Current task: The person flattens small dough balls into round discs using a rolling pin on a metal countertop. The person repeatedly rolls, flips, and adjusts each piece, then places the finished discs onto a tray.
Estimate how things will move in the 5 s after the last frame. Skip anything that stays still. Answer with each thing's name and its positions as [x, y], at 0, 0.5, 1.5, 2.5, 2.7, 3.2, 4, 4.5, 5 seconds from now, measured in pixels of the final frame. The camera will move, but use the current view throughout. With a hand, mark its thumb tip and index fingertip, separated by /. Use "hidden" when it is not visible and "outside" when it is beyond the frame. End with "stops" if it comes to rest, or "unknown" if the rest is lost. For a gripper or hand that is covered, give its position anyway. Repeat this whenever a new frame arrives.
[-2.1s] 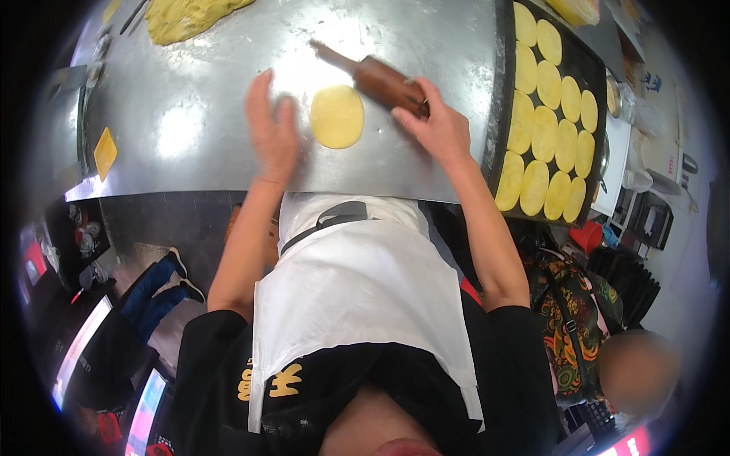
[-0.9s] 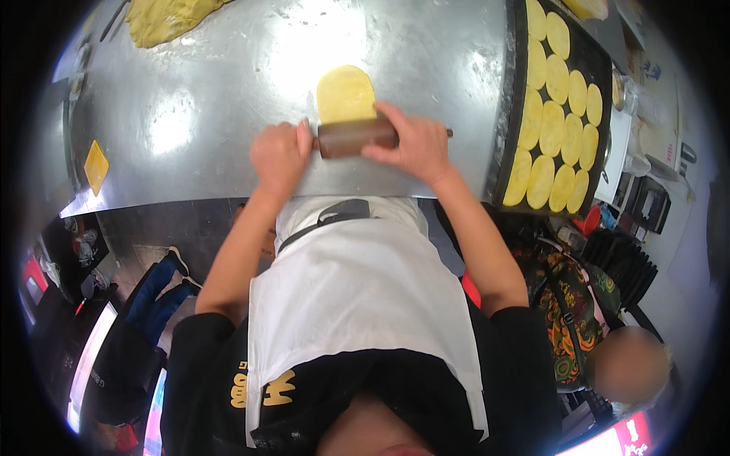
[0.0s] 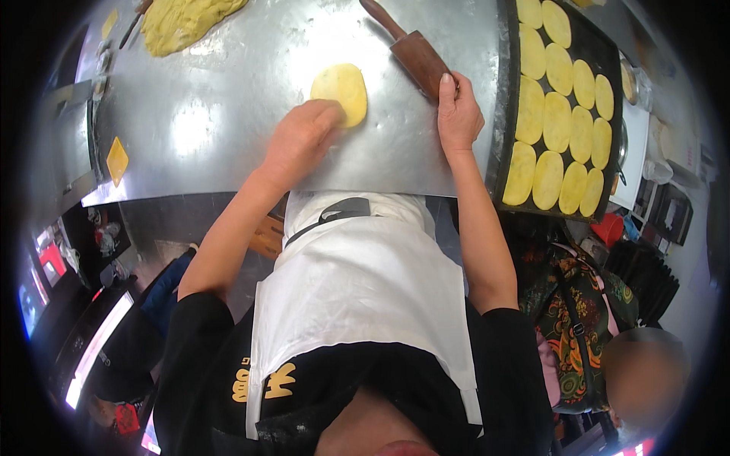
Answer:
wooden rolling pin: [423, 65] [420, 67] [332, 76] [370, 80] [422, 57] [414, 68] [305, 104] [336, 78] [418, 48]
flat yellow dough disc: [339, 96] [340, 103] [344, 108] [344, 108] [345, 108] [310, 106] [321, 101] stops
left hand: [341, 135]/[342, 115] [350, 77]/[346, 65] [284, 78]/[278, 101] [298, 84]/[290, 85] [338, 82]/[321, 75] [269, 100]/[261, 98] [264, 90]/[261, 109] [265, 75]/[265, 84] [305, 99]/[295, 96]
right hand: [445, 73]/[451, 73] [446, 77]/[450, 77] [346, 76]/[358, 56] [395, 69]/[404, 61] [441, 68]/[447, 65] [423, 84]/[443, 76] [326, 108]/[337, 75] [374, 51]/[385, 42] [437, 60]/[445, 64]

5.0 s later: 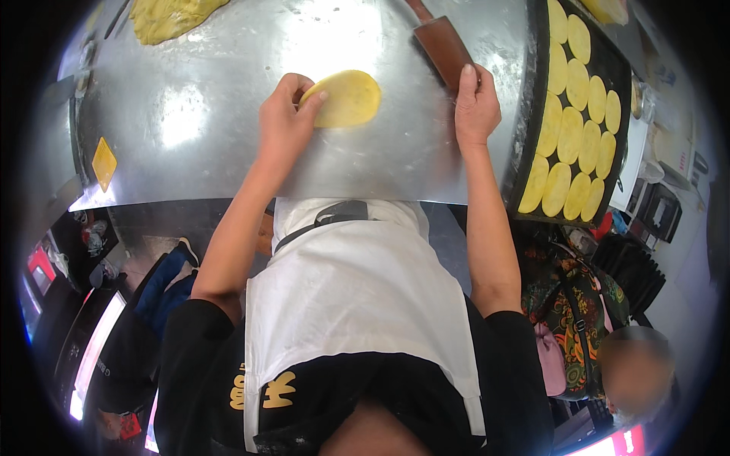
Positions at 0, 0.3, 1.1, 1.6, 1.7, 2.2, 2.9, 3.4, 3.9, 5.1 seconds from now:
wooden rolling pin: [445, 51] [441, 59] [430, 70] [415, 64] [415, 55] [345, 100] [363, 77] [435, 35] stops
left hand: [324, 99]/[312, 95] [341, 135]/[329, 111] [341, 74]/[336, 60] [387, 96]/[345, 55] [384, 92]/[347, 52] [278, 112]/[274, 131] [263, 75]/[266, 84] [324, 84]/[314, 88] [316, 84]/[306, 73] [308, 118]/[285, 83]
right hand: [465, 67]/[468, 68] [447, 79]/[455, 74] [429, 95]/[446, 79] [416, 88]/[442, 67] [413, 79]/[437, 53] [359, 110]/[356, 62] [388, 74]/[400, 61] [389, 83]/[409, 55] [350, 77]/[367, 52] [380, 68]/[379, 49]

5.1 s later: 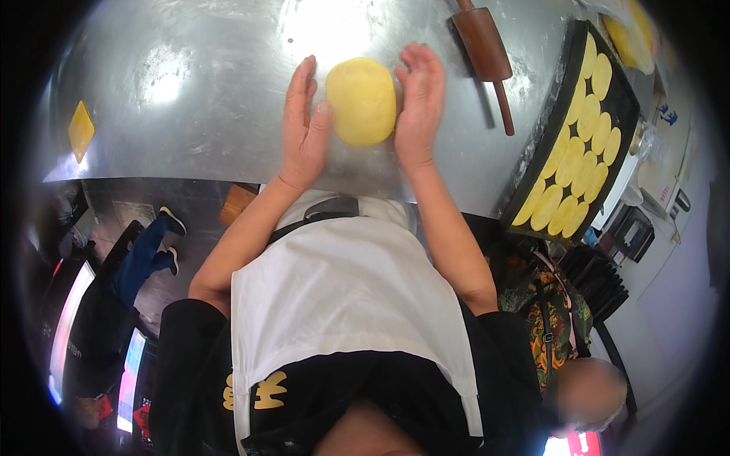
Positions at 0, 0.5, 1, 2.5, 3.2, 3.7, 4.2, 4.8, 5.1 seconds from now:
flat yellow dough disc: [362, 101] [356, 104] [361, 102] [610, 97] [608, 94] [606, 96] [615, 102] [610, 91] [608, 92]
left hand: [331, 107]/[309, 62] [312, 141]/[312, 105] [321, 84]/[318, 50] [619, 83]/[613, 78] [612, 76]/[611, 76] [610, 76]/[612, 77] [605, 89]/[618, 84] [596, 110]/[606, 83] [596, 111]/[610, 85]
right hand: [421, 70]/[419, 47] [338, 76]/[374, 33] [382, 72]/[415, 38] [606, 107]/[600, 111] [604, 107]/[603, 114] [605, 108]/[605, 116] [614, 119]/[613, 119] [610, 85]/[613, 84] [607, 86]/[613, 83]

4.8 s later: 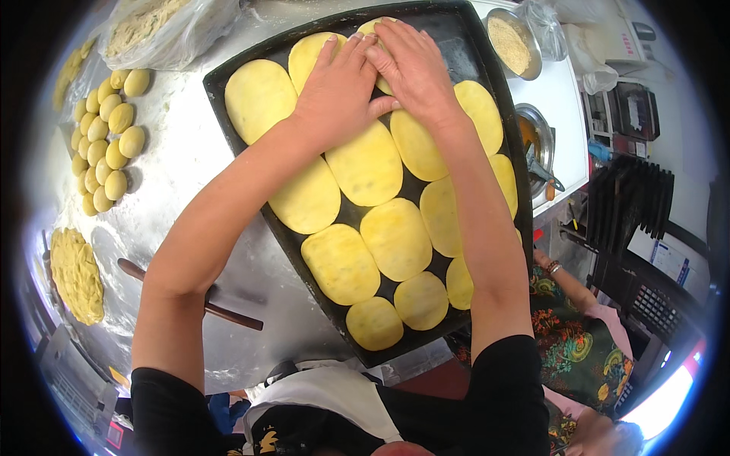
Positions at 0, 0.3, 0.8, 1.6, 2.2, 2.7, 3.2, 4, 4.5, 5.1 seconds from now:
wooden rolling pin: [185, 298] [185, 298] [185, 298] [185, 298] [185, 298] [185, 298] [185, 298] [185, 298] [182, 288] [232, 284]
small yellow dough piece: [115, 185] [115, 185] [115, 185] [115, 185] [115, 185] [115, 185] [115, 185] [115, 185] [119, 195] [141, 311]
left hand: [401, 104]/[380, 46] [403, 103]/[387, 39] [385, 68]/[380, 17] [395, 129]/[397, 75] [361, 109]/[340, 56] [351, 181]/[346, 114] [341, 287]/[341, 248] [206, 241]/[184, 209] [133, 195]/[112, 182] [144, 305]/[119, 293]
right hand: [369, 50]/[382, 34] [374, 54]/[388, 29] [424, 26]/[426, 10] [446, 50]/[464, 30] [362, 57]/[377, 22] [345, 74]/[366, 31] [344, 67]/[369, 27] [338, 98]/[344, 60] [237, 301]/[213, 269] [274, 290]/[268, 263]

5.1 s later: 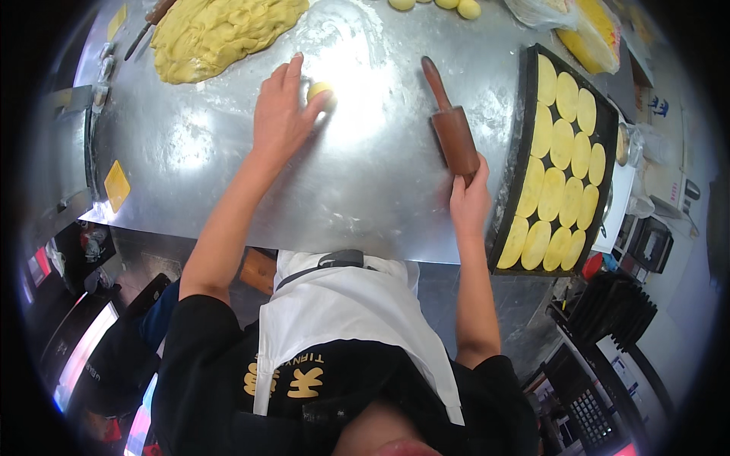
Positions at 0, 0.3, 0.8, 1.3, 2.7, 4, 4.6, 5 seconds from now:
wooden rolling pin: [455, 141] [455, 138] [423, 137] [427, 139] [459, 138] [453, 150] [444, 148] [437, 152]
small yellow dough piece: [318, 95] [332, 87] [343, 158] [345, 167] [347, 157] [344, 166] [340, 126] [350, 175]
left hand: [325, 93]/[303, 61] [351, 95]/[327, 84] [366, 161]/[335, 152] [385, 158]/[355, 117] [349, 80]/[334, 47] [340, 154]/[335, 139] [358, 159]/[351, 131] [376, 163]/[346, 127]
right hand: [460, 173]/[478, 150] [459, 173]/[478, 154] [442, 167]/[455, 144] [427, 173]/[453, 142] [458, 157]/[480, 145] [445, 167]/[480, 157] [435, 169]/[469, 154] [430, 172]/[464, 152]

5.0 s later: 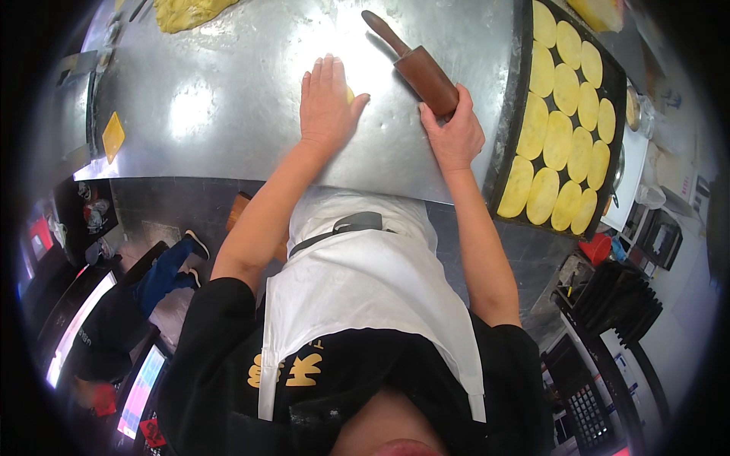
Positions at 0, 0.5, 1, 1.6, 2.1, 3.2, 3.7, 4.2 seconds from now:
wooden rolling pin: [428, 81] [430, 83] [340, 95] [347, 86] [438, 74] [428, 92] [370, 111] [360, 87]
small yellow dough piece: [334, 103] [334, 101] [337, 91] [337, 91] [337, 91] [355, 94] [333, 73] [333, 73]
left hand: [364, 94]/[333, 58] [354, 95]/[330, 63] [295, 73]/[287, 89] [305, 64]/[290, 82] [346, 75]/[338, 54] [372, 93]/[347, 51] [286, 89]/[282, 79] [313, 65]/[300, 82]
right hand: [422, 106]/[458, 86] [421, 105]/[459, 88] [364, 93]/[377, 82] [359, 85]/[381, 67] [462, 86]/[460, 85] [425, 115]/[458, 91] [389, 139]/[395, 94] [369, 86]/[386, 68]

